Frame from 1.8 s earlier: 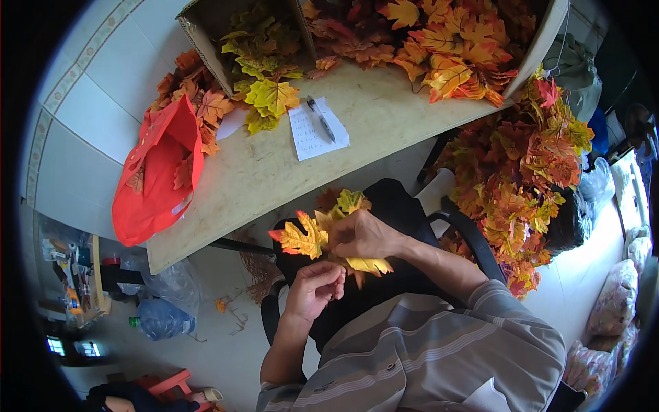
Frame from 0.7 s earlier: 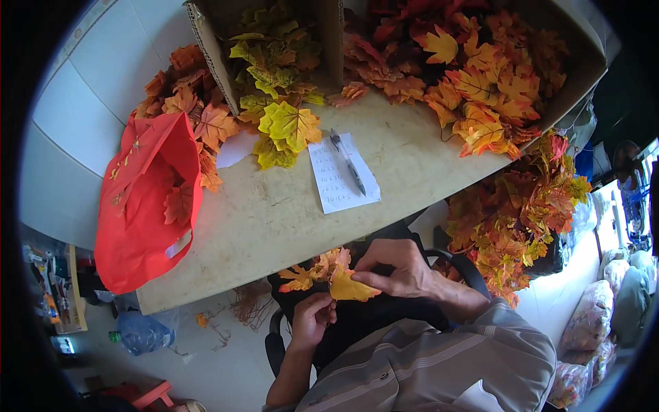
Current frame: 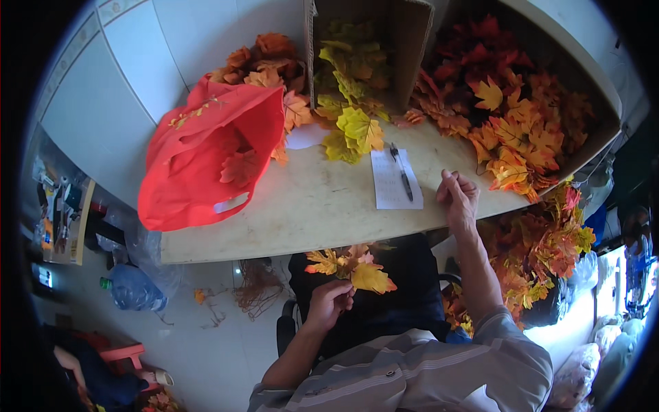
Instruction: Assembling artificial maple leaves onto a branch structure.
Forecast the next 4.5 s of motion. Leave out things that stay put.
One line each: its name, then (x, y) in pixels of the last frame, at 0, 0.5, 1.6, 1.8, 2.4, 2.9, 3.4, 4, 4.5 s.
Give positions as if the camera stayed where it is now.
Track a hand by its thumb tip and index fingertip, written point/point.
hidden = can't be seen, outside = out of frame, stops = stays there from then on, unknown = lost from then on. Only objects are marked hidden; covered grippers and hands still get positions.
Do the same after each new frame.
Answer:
artificial maple branch with leaves: (350, 268) (349, 266) (348, 264) (353, 265) (349, 268) (346, 264) (366, 269) (369, 271) (371, 273)
yellow-green leaf sprig: (359, 129) (359, 129) (403, 104) (410, 120) (378, 92) (421, 159) (401, 318) (382, 321) (384, 323)
left hand: (347, 285)/(351, 285) (344, 285)/(347, 289) (342, 284)/(345, 286) (347, 288)/(350, 289) (345, 286)/(349, 289) (338, 286)/(342, 287) (354, 297)/(358, 292) (362, 304)/(364, 298) (364, 308)/(363, 301)
right hand: (445, 172)/(445, 189) (380, 103)/(385, 111) (405, 95)/(408, 96) (405, 113)/(411, 108) (374, 71)/(377, 67) (427, 142)/(428, 139) (397, 328)/(400, 322) (380, 312)/(379, 308) (382, 314)/(379, 311)

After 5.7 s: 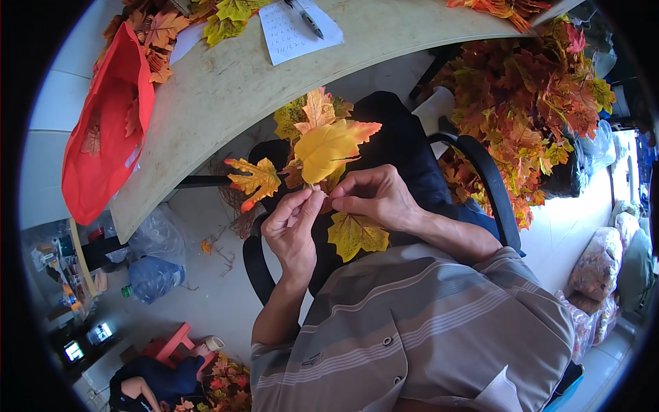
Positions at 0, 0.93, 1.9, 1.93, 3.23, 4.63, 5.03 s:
yellow-green leaf sprig: (352, 218) (353, 218) (356, 218) (356, 219) (362, 194) (364, 193) (366, 190)
right hand: (339, 204)/(335, 201) (339, 202)/(335, 200) (337, 200)/(331, 198) (338, 200)/(331, 198) (337, 209)/(339, 196) (338, 206)/(339, 184) (342, 207)/(340, 189)

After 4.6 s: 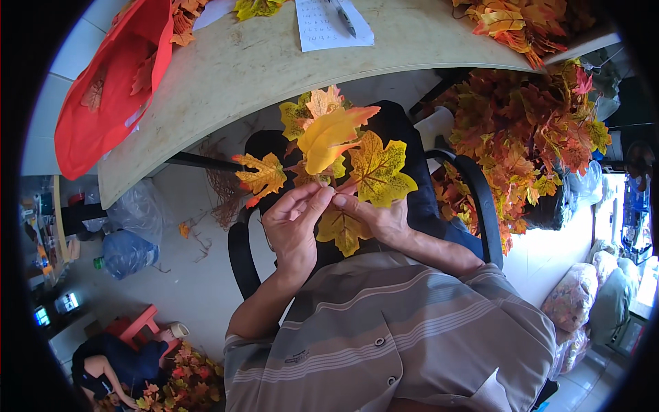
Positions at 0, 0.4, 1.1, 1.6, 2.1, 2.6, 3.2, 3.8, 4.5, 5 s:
artificial maple branch with leaves: (314, 149) (315, 148) (313, 146) (316, 147) (318, 142) (343, 127) (347, 127) (342, 127) stops
yellow-green leaf sprig: (366, 193) (367, 191) (361, 186) (367, 191) (369, 190) (399, 186) stops
left hand: (324, 195)/(319, 183) (327, 194)/(321, 185) (325, 193)/(322, 183) (329, 192)/(323, 183) (329, 193)/(321, 182) (355, 184)/(346, 173) (359, 182)/(352, 170) (357, 180)/(354, 169) (355, 182)/(350, 168) (354, 182)/(347, 168)
right hand: (339, 202)/(342, 181) (340, 205)/(341, 186) (342, 197)/(342, 189) (341, 203)/(344, 189) (344, 198)/(344, 182) (364, 195)/(366, 178) (372, 187)/(373, 174) stops

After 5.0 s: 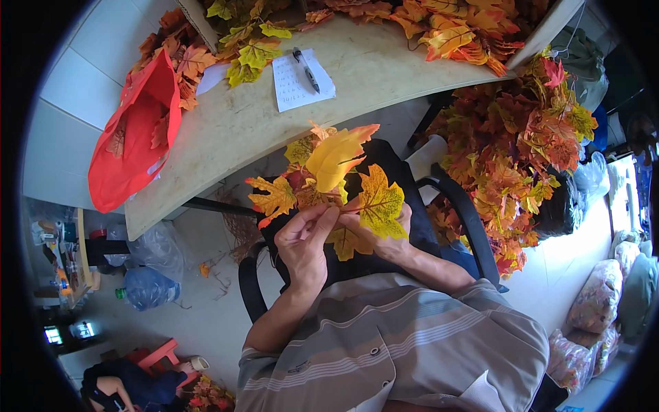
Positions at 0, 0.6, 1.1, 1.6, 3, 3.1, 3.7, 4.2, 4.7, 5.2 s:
yellow-green leaf sprig: (369, 213) (367, 211) (366, 207) (363, 211) (366, 214) (366, 214) (357, 226) (353, 218) (351, 219) (344, 200)
left hand: (331, 215)/(325, 204) (335, 212)/(335, 208) (334, 213)/(338, 218) (330, 215)/(332, 216) (333, 217)/(328, 215) (334, 217)/(328, 215) (333, 214)/(334, 221) (332, 219)/(329, 208) (333, 220)/(334, 209) (338, 224)/(340, 220)

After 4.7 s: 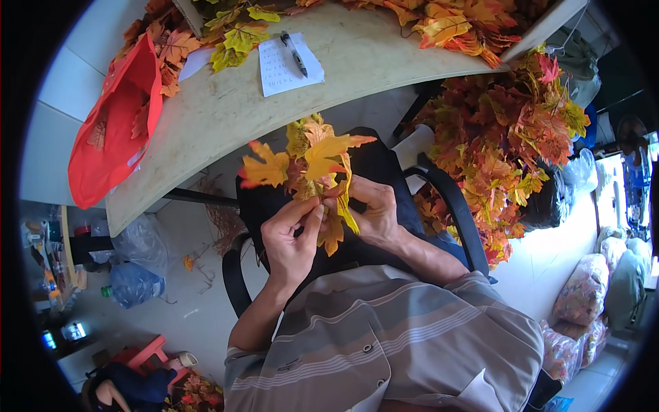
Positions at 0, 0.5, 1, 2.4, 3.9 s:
artificial maple branch with leaves: (309, 165) (304, 165) (304, 166) (312, 154) (277, 165)
yellow-green leaf sprig: (339, 210) (331, 191) (343, 189) (323, 188) (286, 167)
left hand: (320, 212)/(320, 200) (324, 215)/(327, 211) (321, 208)/(323, 200) (312, 216)/(313, 206) (257, 196)/(254, 192)
right hand: (331, 202)/(332, 193) (332, 205)/(329, 200) (337, 202)/(332, 192) (327, 183)/(324, 176) outside

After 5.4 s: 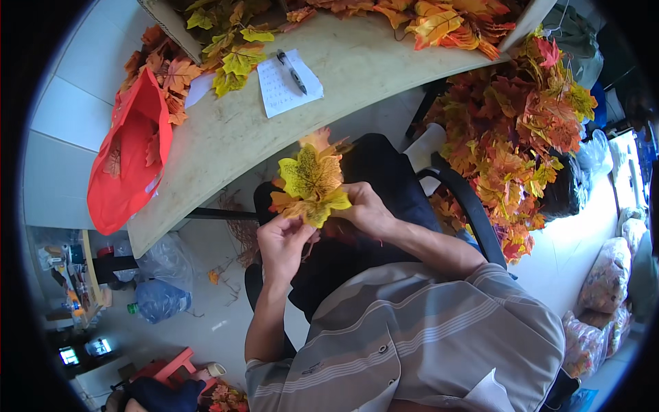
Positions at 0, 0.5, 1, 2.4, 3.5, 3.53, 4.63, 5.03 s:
artificial maple branch with leaves: (311, 183) (319, 190) (314, 180) (322, 194) (296, 202) (294, 204) (319, 202) (318, 207)
yellow-green leaf sprig: (312, 188) (319, 203) (299, 186) (324, 246) (285, 241) (282, 241) (328, 262) (326, 272)
red leaf sprig: (345, 229) (358, 242) (336, 221) (353, 204) (342, 236) (354, 245) (354, 239) (355, 238)
left hand: (311, 220)/(310, 213) (305, 224)/(310, 208) (313, 220)/(317, 217) (309, 241)/(313, 226) (265, 220)/(262, 212) (259, 219)/(258, 211) (319, 230)/(320, 226) (322, 237)/(322, 231)
right hand: (333, 202)/(322, 199) (336, 231)/(332, 230) (316, 196)/(320, 197) (339, 224)/(341, 214) (340, 217)/(346, 214) (344, 207)/(349, 205) (337, 222)/(333, 218) (341, 232)/(336, 227)

